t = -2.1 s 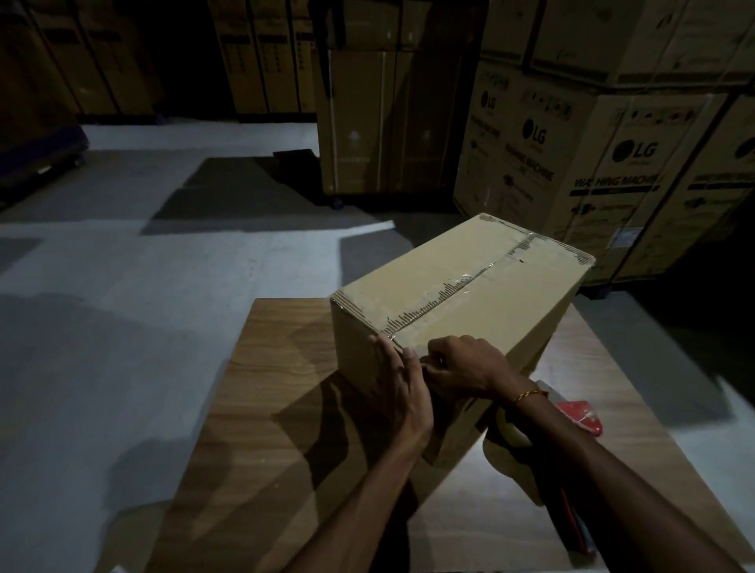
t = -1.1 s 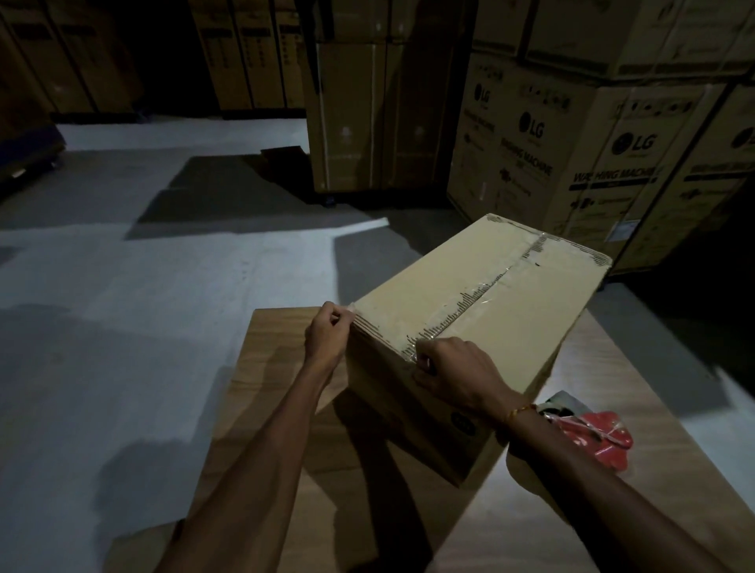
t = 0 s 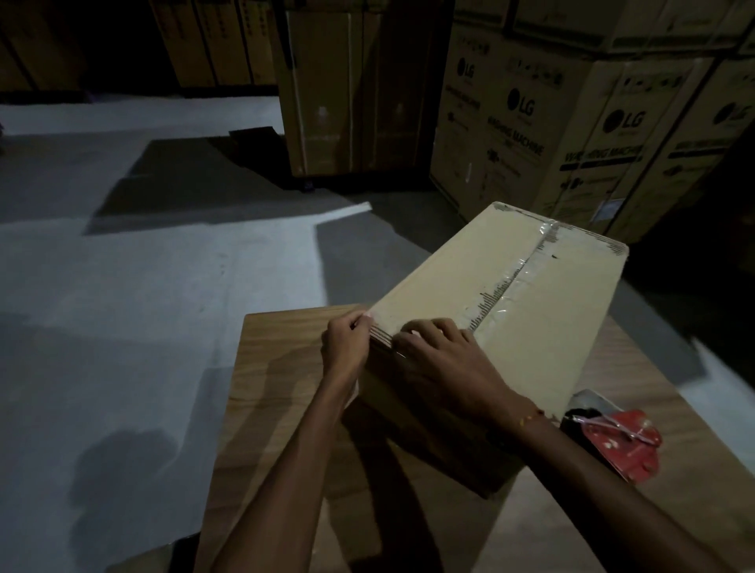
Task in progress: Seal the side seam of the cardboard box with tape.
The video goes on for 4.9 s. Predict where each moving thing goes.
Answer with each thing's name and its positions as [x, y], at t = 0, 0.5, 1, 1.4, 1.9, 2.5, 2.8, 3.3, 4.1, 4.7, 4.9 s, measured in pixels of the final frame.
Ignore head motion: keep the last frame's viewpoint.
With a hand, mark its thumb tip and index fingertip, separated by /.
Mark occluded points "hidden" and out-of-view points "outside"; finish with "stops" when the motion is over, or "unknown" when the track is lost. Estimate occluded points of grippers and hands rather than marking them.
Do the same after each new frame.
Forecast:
brown cardboard box: [500, 305] [482, 313] [473, 313] [458, 323] [433, 335] [390, 365] [368, 381] [354, 405] [343, 424] [357, 402] [349, 402]
red and black tape dispenser: [613, 450] [613, 450] [613, 450] [613, 450] [613, 450] [613, 450] [613, 450] [613, 450] [613, 450] [593, 433] [585, 441]
left hand: [366, 314]/[378, 320] [342, 328]/[356, 326] [427, 322]/[433, 305] [518, 323]/[499, 295] [551, 289]/[520, 264] [517, 263]/[496, 242] [490, 259]/[451, 241] [453, 255]/[426, 248] [461, 288]/[434, 283] [608, 367]/[580, 366] [602, 372]/[572, 373]
right hand: [406, 374]/[399, 339] [436, 415]/[426, 362] [457, 355]/[450, 345] [508, 295]/[492, 282] [549, 234]/[545, 223] [532, 265]/[515, 260] [517, 279]/[504, 284] [515, 288]/[493, 286] [511, 311]/[501, 321] [608, 415]/[600, 417] [620, 463]/[633, 445]

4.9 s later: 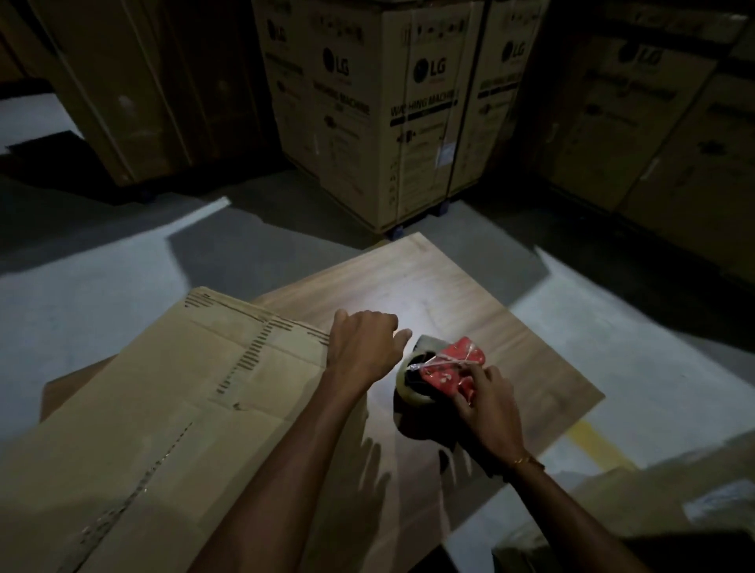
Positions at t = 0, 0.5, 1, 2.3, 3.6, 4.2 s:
red and black tape dispenser: [439, 378] [430, 365] [424, 271] [394, 224] [387, 224] [386, 224]
left hand: [408, 323]/[391, 331] [403, 316]/[385, 323] [391, 256]/[393, 276] [333, 224]/[340, 263] [305, 289]/[305, 293] [358, 278]/[364, 283]
right hand: [452, 393]/[459, 373] [456, 393]/[466, 342] [443, 298]/[455, 277] [404, 238]/[388, 252] [400, 250]/[386, 256] [394, 243]/[381, 250]

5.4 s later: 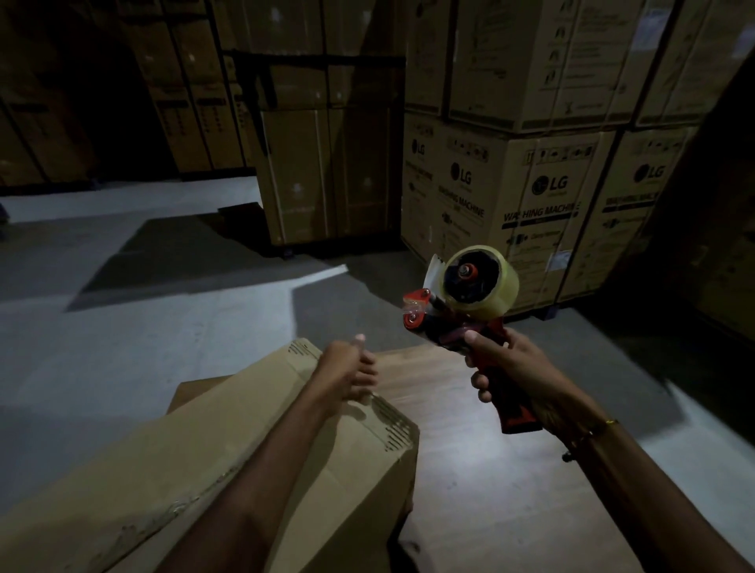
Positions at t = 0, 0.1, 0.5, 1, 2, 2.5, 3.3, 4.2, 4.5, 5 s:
red and black tape dispenser: [465, 310] [464, 309] [456, 316] [395, 318] [354, 342] [352, 342] [353, 345] [349, 338] [363, 315] [344, 343]
left hand: [362, 335]/[375, 364] [378, 331]/[406, 381] [396, 363]/[400, 364] [335, 334]/[340, 332] [296, 332]/[296, 338] [298, 333]/[296, 338] [294, 334]/[297, 345] [320, 362]/[305, 327] [324, 347]/[307, 328] [315, 364]/[306, 328]
right hand: [465, 334]/[460, 331] [463, 336]/[465, 326] [460, 356]/[474, 321] [403, 359]/[418, 318] [363, 373]/[377, 338] [362, 375]/[378, 335] [363, 380]/[377, 336] [362, 370]/[370, 332] [370, 344]/[375, 325] [361, 376]/[370, 331]

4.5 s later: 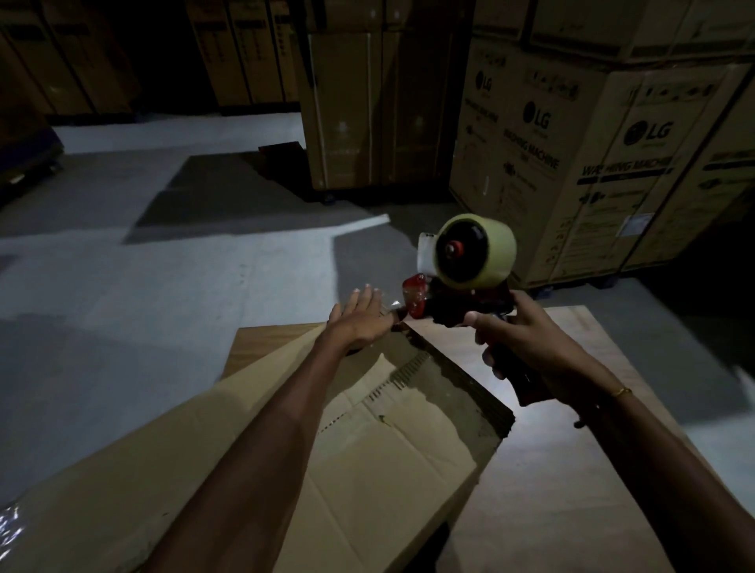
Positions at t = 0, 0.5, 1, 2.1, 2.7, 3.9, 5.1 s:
brown cardboard box: [304, 442] [304, 442] [304, 440] [297, 453] [299, 455] [289, 477] [286, 456]
red and black tape dispenser: [462, 284] [438, 314] [479, 337] [503, 365] [507, 362] [547, 396] [562, 424]
left hand: [400, 311]/[378, 287] [387, 328]/[377, 288] [407, 319]/[373, 285] [432, 339]/[393, 302] [443, 374]/[416, 329] [510, 452]/[485, 377] [499, 445]/[500, 412]
right hand: [470, 318]/[474, 296] [456, 354]/[469, 303] [490, 379]/[505, 336] [533, 416]/[544, 366] [537, 411]/[542, 356] [583, 453]/[593, 393] [618, 485]/[633, 443]

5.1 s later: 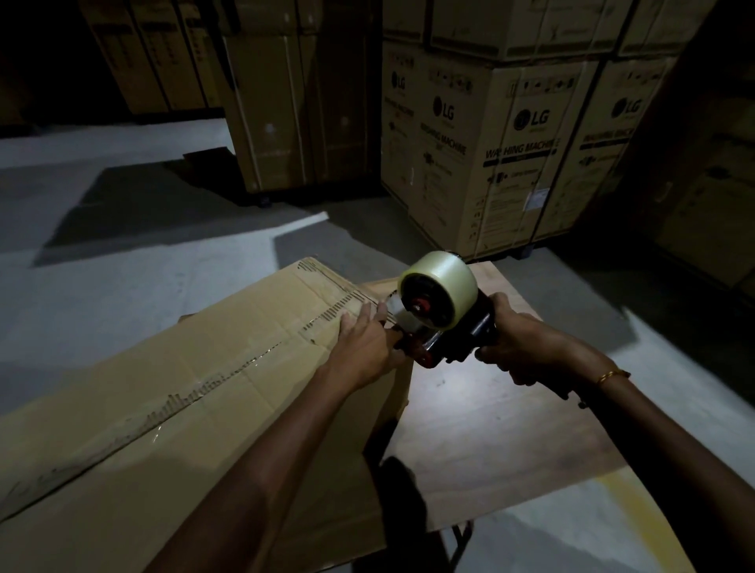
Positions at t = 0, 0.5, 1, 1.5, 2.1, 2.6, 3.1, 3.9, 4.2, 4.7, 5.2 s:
red and black tape dispenser: [442, 317] [441, 317] [438, 321] [440, 325] [446, 325] [426, 322] [440, 321] [490, 344] [500, 376] [494, 350] [488, 357]
left hand: [405, 347]/[407, 327] [407, 350]/[416, 330] [397, 353]/[411, 324] [445, 248]/[419, 271] [460, 271]/[438, 268] [432, 280]/[415, 275] [452, 273]/[428, 268] [504, 335]/[476, 281] [511, 367]/[491, 314] [490, 368]/[473, 305] [467, 362]/[462, 306]
right hand: [480, 349]/[488, 319] [483, 346]/[486, 312] [478, 350]/[481, 316] [478, 354]/[486, 321] [481, 350]/[484, 318] [471, 340]/[470, 307] [481, 344]/[482, 312] [501, 383]/[508, 339] [503, 407]/[514, 367] [519, 380]/[520, 338] [521, 368]/[516, 347]

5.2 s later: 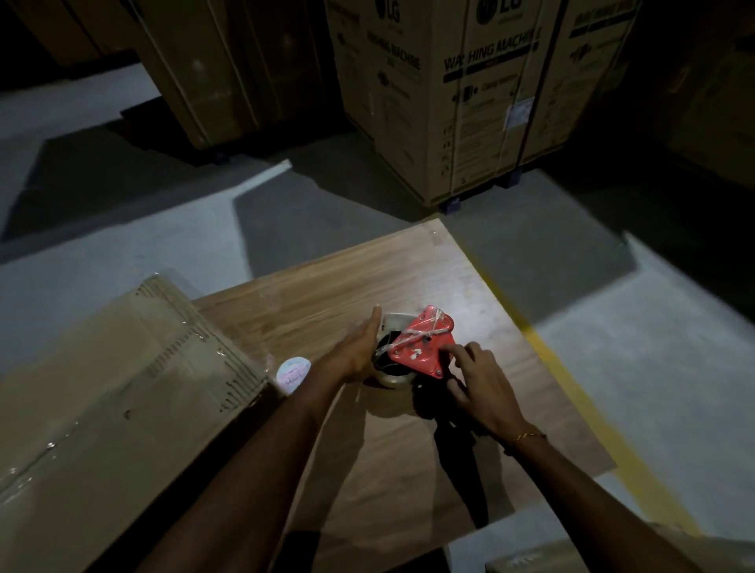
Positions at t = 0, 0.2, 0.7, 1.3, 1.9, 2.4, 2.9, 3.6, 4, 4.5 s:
brown cardboard box: [71, 435] [71, 435] [71, 435] [85, 441] [98, 435] [99, 444] [120, 432] [140, 441] [132, 445] [115, 394]
left hand: [381, 377]/[377, 302] [371, 326]/[370, 290] [225, 312]/[230, 319] [239, 361]/[241, 355] [207, 343]/[221, 333] [195, 308]/[207, 309] [166, 268]/[171, 286] [160, 266]/[167, 284] [159, 269]/[164, 289] [241, 254]/[245, 273]
right hand: [448, 377]/[443, 350] [417, 355]/[408, 340] [269, 330]/[283, 348] [255, 349]/[261, 367] [203, 331]/[212, 335] [209, 334]/[229, 342] [218, 333]/[239, 345] [180, 303]/[198, 317] [213, 352]/[208, 327] [232, 361]/[219, 351]

